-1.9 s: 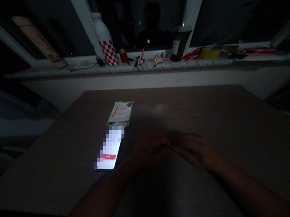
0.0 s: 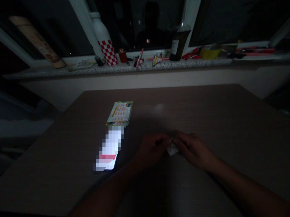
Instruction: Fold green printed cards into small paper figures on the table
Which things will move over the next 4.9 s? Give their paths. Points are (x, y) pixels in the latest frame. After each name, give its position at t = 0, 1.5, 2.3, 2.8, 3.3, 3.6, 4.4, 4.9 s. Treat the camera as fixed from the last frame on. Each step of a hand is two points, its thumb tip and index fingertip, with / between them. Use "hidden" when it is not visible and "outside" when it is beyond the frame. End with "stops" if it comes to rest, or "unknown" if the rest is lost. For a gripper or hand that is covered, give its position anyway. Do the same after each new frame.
small folded paper figure: (172, 149) (170, 145) (170, 144) (171, 145) (172, 145) (173, 143) (172, 142) (172, 138)
left hand: (173, 141)/(170, 149) (169, 148)/(169, 147) (168, 147)/(170, 145) (169, 149)/(170, 147) (168, 149)/(170, 147) (168, 146)/(170, 146) (167, 143)/(168, 142) (165, 139)/(166, 140)
right hand: (174, 142)/(180, 151) (175, 148)/(172, 147) (173, 148)/(170, 147) (175, 149)/(172, 150) (176, 149)/(174, 150) (178, 147)/(175, 148) (179, 146)/(176, 146) (177, 141)/(177, 140)

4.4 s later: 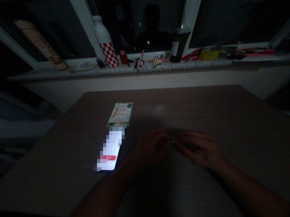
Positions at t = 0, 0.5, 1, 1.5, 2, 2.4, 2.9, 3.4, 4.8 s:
small folded paper figure: (173, 142) (172, 139) (170, 141) (170, 139) (172, 138) (172, 132) (170, 142) (171, 148) (181, 141)
left hand: (167, 143)/(168, 142) (165, 139)/(166, 140) (166, 145)/(166, 143) (168, 143)/(163, 146) (167, 139)/(164, 139) (165, 134)/(158, 133) (168, 140)/(168, 141) (166, 142)/(166, 144) (178, 159)/(179, 157)
right hand: (179, 146)/(177, 146) (177, 141)/(178, 140) (174, 143)/(172, 143) (175, 142)/(173, 140) (175, 137)/(175, 137) (172, 138)/(172, 135) (172, 141)/(170, 145) (173, 141)/(171, 147) (182, 128)/(181, 128)

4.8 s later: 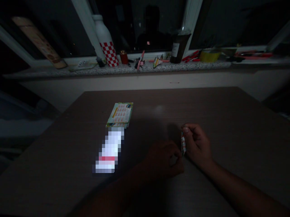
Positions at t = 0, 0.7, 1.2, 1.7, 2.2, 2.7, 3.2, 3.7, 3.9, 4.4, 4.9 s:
small folded paper figure: (183, 143) (176, 143) (171, 136) (171, 138) (171, 141) (173, 144) (174, 148) (176, 152) (176, 153) (168, 147) (171, 143)
left hand: (179, 161)/(181, 160) (174, 145)/(174, 152) (169, 138)/(169, 146) (171, 143)/(169, 145) (170, 141)/(170, 149) (172, 142)/(172, 149) (174, 145)/(173, 152) (175, 149)/(171, 156) (175, 151)/(172, 157) (169, 143)/(170, 151) (171, 149)/(170, 139)
right hand: (184, 130)/(183, 130) (179, 135)/(175, 133) (171, 145)/(173, 153) (171, 146)/(175, 156) (174, 147)/(176, 156) (176, 144)/(178, 156) (178, 142)/(179, 156) (180, 140)/(184, 157) (178, 139)/(182, 153) (180, 142)/(178, 133) (182, 147)/(179, 148)

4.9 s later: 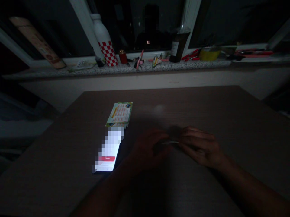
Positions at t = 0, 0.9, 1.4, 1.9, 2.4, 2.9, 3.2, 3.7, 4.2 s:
left hand: (170, 148)/(169, 138) (170, 145)/(171, 150) (170, 144)/(171, 148) (171, 146)/(172, 141) (171, 146)/(173, 146) (172, 146)/(173, 147) (168, 144)/(170, 144) (168, 142)/(169, 143) (167, 141)/(170, 145)
right hand: (182, 146)/(179, 147) (177, 147)/(176, 144) (180, 146)/(177, 148) (180, 145)/(176, 146) (180, 146)/(176, 146) (179, 145)/(177, 145) (180, 143)/(178, 143) (178, 142)/(176, 143) (177, 140)/(176, 140)

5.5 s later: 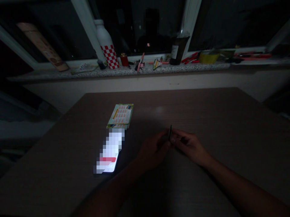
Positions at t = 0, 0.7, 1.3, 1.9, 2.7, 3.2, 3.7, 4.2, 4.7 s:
small folded paper figure: (170, 136) (167, 141) (167, 140) (165, 141) (146, 118) (142, 117) stops
left hand: (170, 143)/(171, 134) (165, 142)/(166, 146) (167, 141)/(167, 143) (165, 141)/(165, 144) (143, 129)/(140, 125) (137, 132)/(134, 130) (121, 123)/(121, 123) (121, 120)/(121, 121) (122, 114)/(121, 116)
right hand: (171, 139)/(165, 134) (171, 144)/(164, 131) (173, 144)/(170, 140) (168, 146)/(162, 142) (145, 120)/(144, 122) (141, 117)/(140, 116) (151, 121)/(150, 121) (156, 125)/(156, 124) (154, 130)/(152, 126)

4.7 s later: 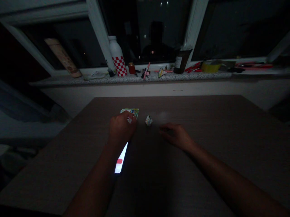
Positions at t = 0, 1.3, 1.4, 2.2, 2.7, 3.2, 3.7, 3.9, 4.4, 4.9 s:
green printed card: (129, 117) (175, 143) stops
left hand: (135, 117)/(134, 119) (175, 142)/(171, 138) (174, 141)/(170, 138) stops
right hand: (161, 132)/(159, 129) (179, 139)/(180, 131) stops

